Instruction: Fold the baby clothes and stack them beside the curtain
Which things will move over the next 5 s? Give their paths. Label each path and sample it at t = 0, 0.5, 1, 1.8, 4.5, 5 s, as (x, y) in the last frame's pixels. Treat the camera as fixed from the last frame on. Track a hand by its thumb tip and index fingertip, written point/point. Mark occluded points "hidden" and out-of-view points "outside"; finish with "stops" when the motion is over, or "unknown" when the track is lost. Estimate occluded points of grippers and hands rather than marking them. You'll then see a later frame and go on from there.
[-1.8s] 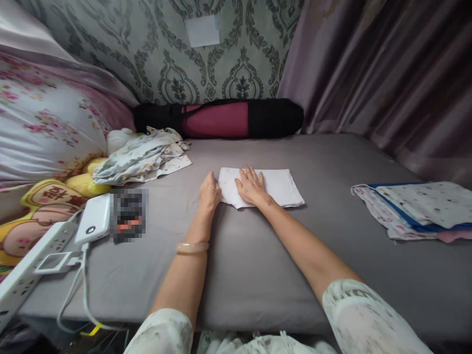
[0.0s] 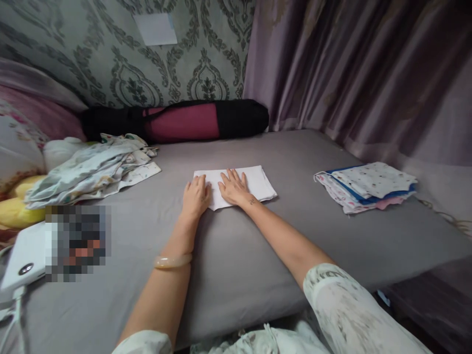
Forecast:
folded plain white baby garment: (234, 186) (234, 186) (234, 186) (234, 186) (247, 180) (335, 166)
left hand: (208, 185)/(207, 177) (218, 187)/(215, 179) (223, 179)/(223, 172) (232, 189)/(226, 178) (221, 165)/(215, 167) (302, 152)/(297, 153)
right hand: (220, 183)/(222, 173) (236, 179)/(237, 171) (230, 179)/(229, 171) (241, 184)/(240, 174) (275, 180)/(272, 179) (366, 160)/(361, 157)

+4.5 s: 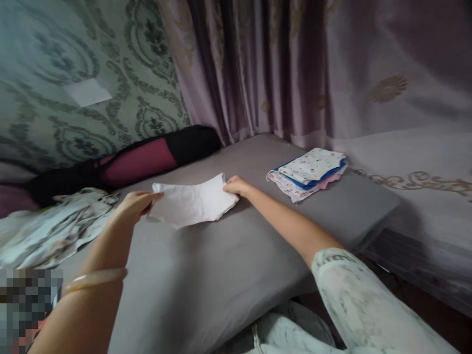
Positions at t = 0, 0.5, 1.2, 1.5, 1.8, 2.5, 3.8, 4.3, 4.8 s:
folded plain white baby garment: (192, 203) (261, 168) (317, 149) (317, 152) (314, 155) (307, 156) (240, 167) stops
left hand: (166, 195)/(158, 199) (232, 164)/(229, 165) (290, 160)/(286, 164) (288, 165)/(285, 168) (289, 168)/(285, 173) (295, 173)/(287, 178) (191, 206)/(190, 205) (152, 227)/(146, 224) (150, 225)/(143, 227)
right hand: (226, 192)/(225, 192) (290, 153)/(287, 152) (332, 129)/(329, 127) (334, 132)/(330, 130) (333, 137)/(330, 134) (328, 146)/(324, 146) (281, 172)/(278, 163) unknown

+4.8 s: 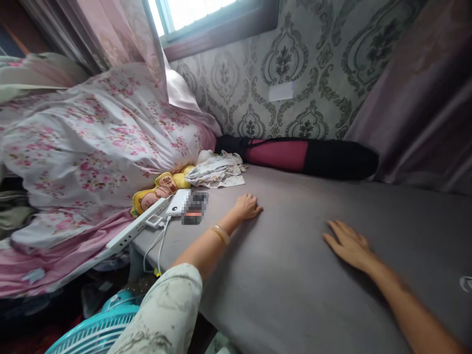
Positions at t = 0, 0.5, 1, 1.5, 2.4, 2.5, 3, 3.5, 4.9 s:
white baby shirt with bear print: (212, 169) (212, 169) (214, 167) (216, 166) (276, 176) (284, 179) (297, 177) (285, 186) (303, 226)
left hand: (262, 207)/(255, 204) (210, 174)/(211, 175) unknown
right hand: (328, 234)/(329, 224) (281, 223)/(284, 213) (282, 223)/(284, 213) (281, 223)/(283, 212) (308, 204)/(300, 204) (314, 198)/(308, 200) (301, 202)/(312, 203) (342, 192)/(348, 190) (359, 207)/(354, 211)

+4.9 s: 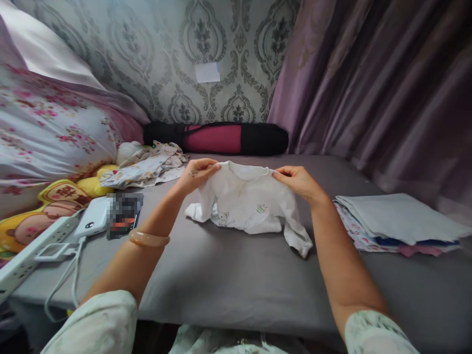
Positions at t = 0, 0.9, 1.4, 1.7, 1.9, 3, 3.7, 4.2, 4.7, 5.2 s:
white baby shirt with bear print: (246, 200) (230, 160) (243, 163) (244, 156) (242, 170) (241, 209) (242, 230) (239, 216) (238, 209) (238, 208)
left hand: (223, 167)/(221, 170) (193, 116)/(189, 117) unknown
right hand: (271, 173)/(271, 177) (276, 125)/(279, 128) (278, 118)/(281, 123) (283, 114)/(283, 121) (279, 126)/(281, 130) (308, 139)/(302, 144) (261, 186)/(262, 189) (257, 180)/(258, 182) (255, 173)/(255, 174) (249, 171)/(250, 172)

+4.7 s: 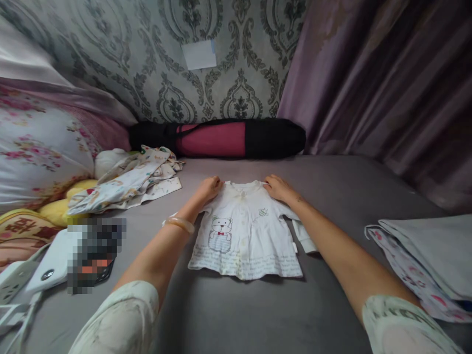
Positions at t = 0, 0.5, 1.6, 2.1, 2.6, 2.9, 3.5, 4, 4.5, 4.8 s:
left hand: (224, 182)/(221, 185) (228, 180)/(224, 181) (272, 194)/(275, 192) (280, 200)/(277, 189) (273, 198)/(274, 192) (273, 201)/(272, 194) (278, 201)/(274, 192) (280, 198)/(276, 189) (286, 202)/(276, 188) (276, 202)/(275, 188)
right hand: (264, 184)/(263, 184) (257, 181)/(258, 181) (308, 230)/(306, 221) (356, 222)/(343, 217) (334, 214)/(342, 219) (348, 211)/(349, 210) (337, 206)/(346, 209) (342, 198)/(343, 196) (343, 198)/(341, 195) (273, 191)/(273, 184)

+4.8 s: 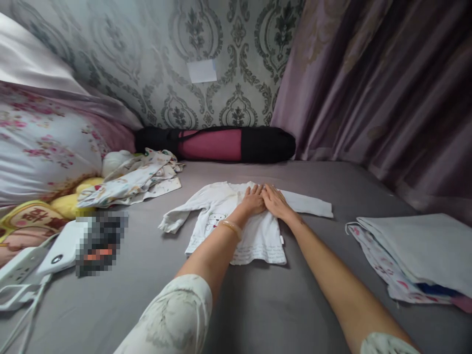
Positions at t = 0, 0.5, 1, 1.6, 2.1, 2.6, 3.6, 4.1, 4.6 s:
left hand: (268, 201)/(267, 189) (237, 189)/(243, 180) (221, 183)/(219, 185) (207, 183)/(200, 195) (175, 224)/(165, 225) (149, 216)/(158, 213) (163, 208)/(157, 214) unknown
right hand: (264, 191)/(265, 185) (261, 197)/(266, 189) (241, 192)/(249, 184) (240, 191)/(245, 183) (209, 192)/(213, 185) (206, 195)/(212, 185) stops

